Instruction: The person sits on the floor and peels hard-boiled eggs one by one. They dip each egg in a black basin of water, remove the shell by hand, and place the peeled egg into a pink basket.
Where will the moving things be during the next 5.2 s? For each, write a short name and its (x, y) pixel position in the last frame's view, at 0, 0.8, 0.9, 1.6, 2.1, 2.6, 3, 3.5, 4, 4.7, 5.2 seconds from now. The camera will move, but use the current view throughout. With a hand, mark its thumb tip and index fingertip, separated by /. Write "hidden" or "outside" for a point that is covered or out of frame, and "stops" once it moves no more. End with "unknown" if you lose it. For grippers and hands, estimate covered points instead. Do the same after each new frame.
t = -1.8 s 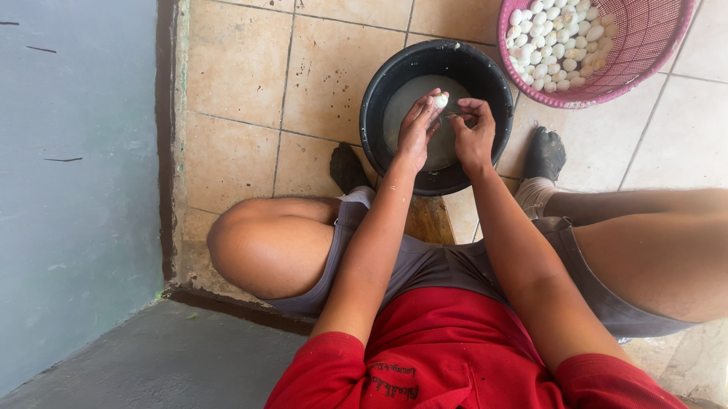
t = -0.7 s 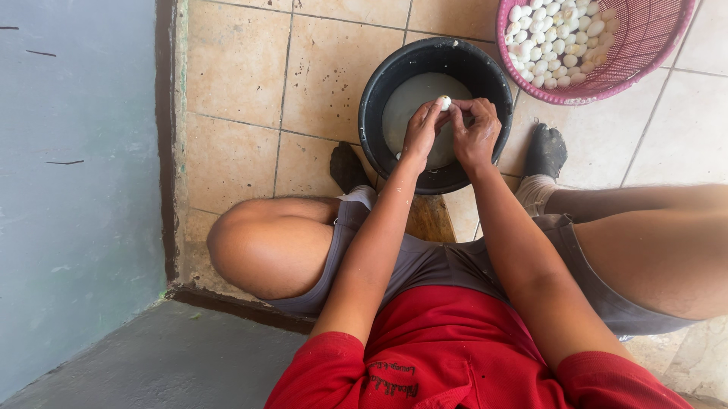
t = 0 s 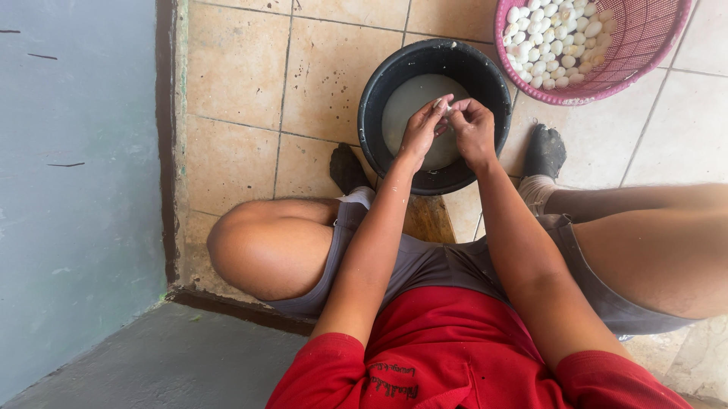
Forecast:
small white boiled egg: (442, 106) (440, 106) (433, 105) (440, 105) (430, 111) (428, 126) (427, 137) (525, 74) hidden hidden hidden
left hand: (444, 103)/(453, 97) (433, 102)/(446, 96) (427, 103)/(438, 94) (428, 101)/(444, 94) (429, 107)/(438, 102) (420, 174)/(425, 165) (430, 133)/(425, 136) (470, 86)/(486, 74) (409, 133)/(391, 129) (420, 173)/(412, 167) (410, 170)/(411, 148)
right hand: (450, 110)/(450, 113) (471, 100)/(469, 104) (479, 97)/(477, 101) (453, 106)/(455, 109) (461, 113)/(464, 104) (435, 159)/(439, 146) (430, 161)/(439, 148) (432, 166)/(440, 150) (442, 156)/(452, 133) (438, 176)/(438, 167) (436, 164)/(430, 159)

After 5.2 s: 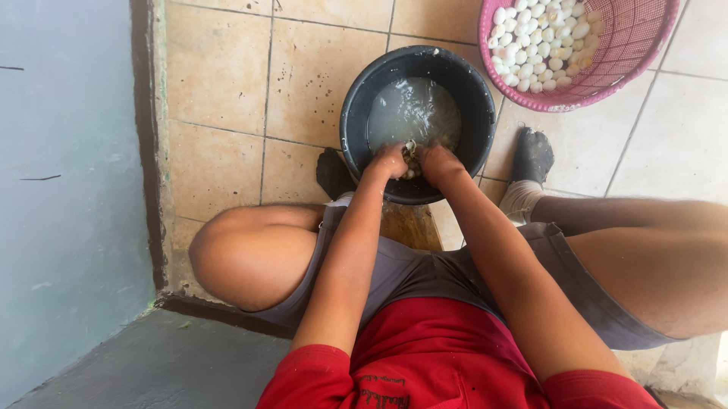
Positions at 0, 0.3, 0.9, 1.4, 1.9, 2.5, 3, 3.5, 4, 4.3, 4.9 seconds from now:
small white boiled egg: hidden hidden hidden (428, 145) (423, 134) (419, 132) (423, 132) (424, 134) (426, 134) (416, 123) (426, 123)
left hand: (401, 167)/(401, 144) (396, 160)/(401, 146) (400, 158)/(402, 158) (430, 142)/(431, 148) (426, 134)/(426, 139) (419, 126)/(414, 125) (420, 130)/(424, 132) (422, 131)/(428, 133) (423, 129)/(433, 132) (414, 118)/(421, 110) (420, 122)/(428, 115)
right hand: (426, 161)/(421, 155) (428, 173)/(419, 164) (426, 171)/(427, 167) (428, 149)/(432, 137) (426, 146)/(427, 127) (425, 137)/(429, 131) (427, 132)/(436, 133) (429, 131)/(437, 131) (431, 130)/(437, 130) (430, 133)/(433, 121) (437, 121)/(439, 119)

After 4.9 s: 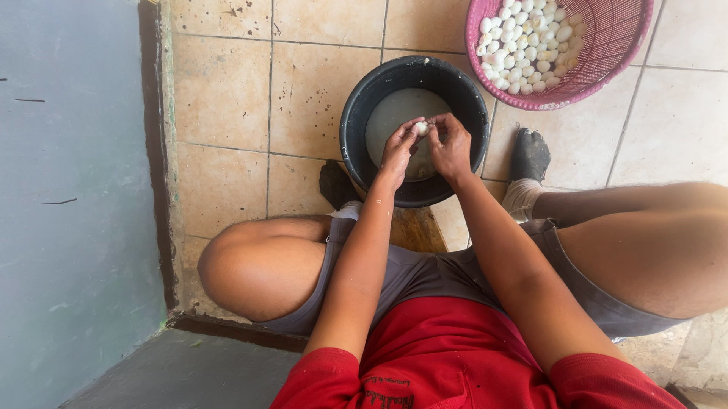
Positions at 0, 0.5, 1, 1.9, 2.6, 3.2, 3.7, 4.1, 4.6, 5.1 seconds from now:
small white boiled egg: (421, 127) (421, 129) (416, 128) (417, 124) (401, 131) hidden hidden hidden hidden (470, 108)
left hand: (415, 128)/(423, 120) (412, 128)/(422, 121) (415, 126)/(422, 124) (414, 124)/(422, 121) (399, 131)/(400, 124) (399, 149)/(390, 145) (400, 137)/(400, 146) (402, 139)/(413, 146) (399, 133)/(410, 148) (418, 107)/(426, 98)
right hand: (430, 125)/(433, 122) (432, 123)/(433, 122) (438, 123)/(439, 121) (426, 126)/(430, 122) (424, 149)/(437, 126) (407, 178)/(412, 166) (411, 181)/(417, 172) (412, 181)/(417, 169) (418, 157)/(423, 157) (492, 93)/(473, 91)

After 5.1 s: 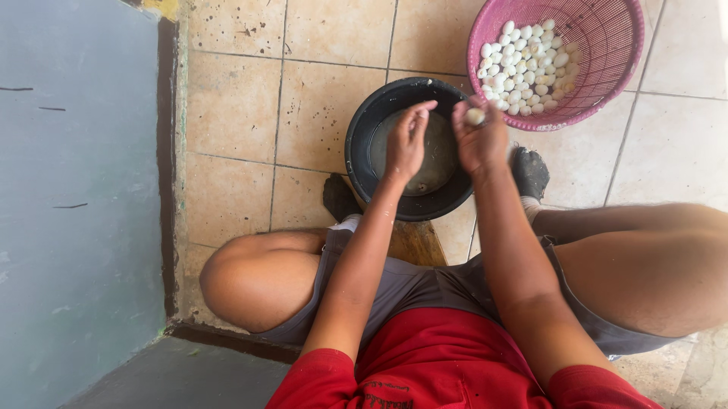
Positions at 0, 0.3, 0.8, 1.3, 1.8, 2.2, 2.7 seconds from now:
left hand: (425, 114)/(432, 105) (397, 122)/(397, 115) (394, 146)/(390, 159) (390, 161)/(403, 159) (397, 143)/(407, 139) (408, 128)/(417, 123) (390, 159)/(392, 156)
right hand: (496, 102)/(477, 100) (534, 91)/(542, 83) (436, 144)/(441, 134) (447, 151)/(434, 146) (435, 131)/(418, 129) (429, 142)/(425, 131) (438, 158)/(441, 149)

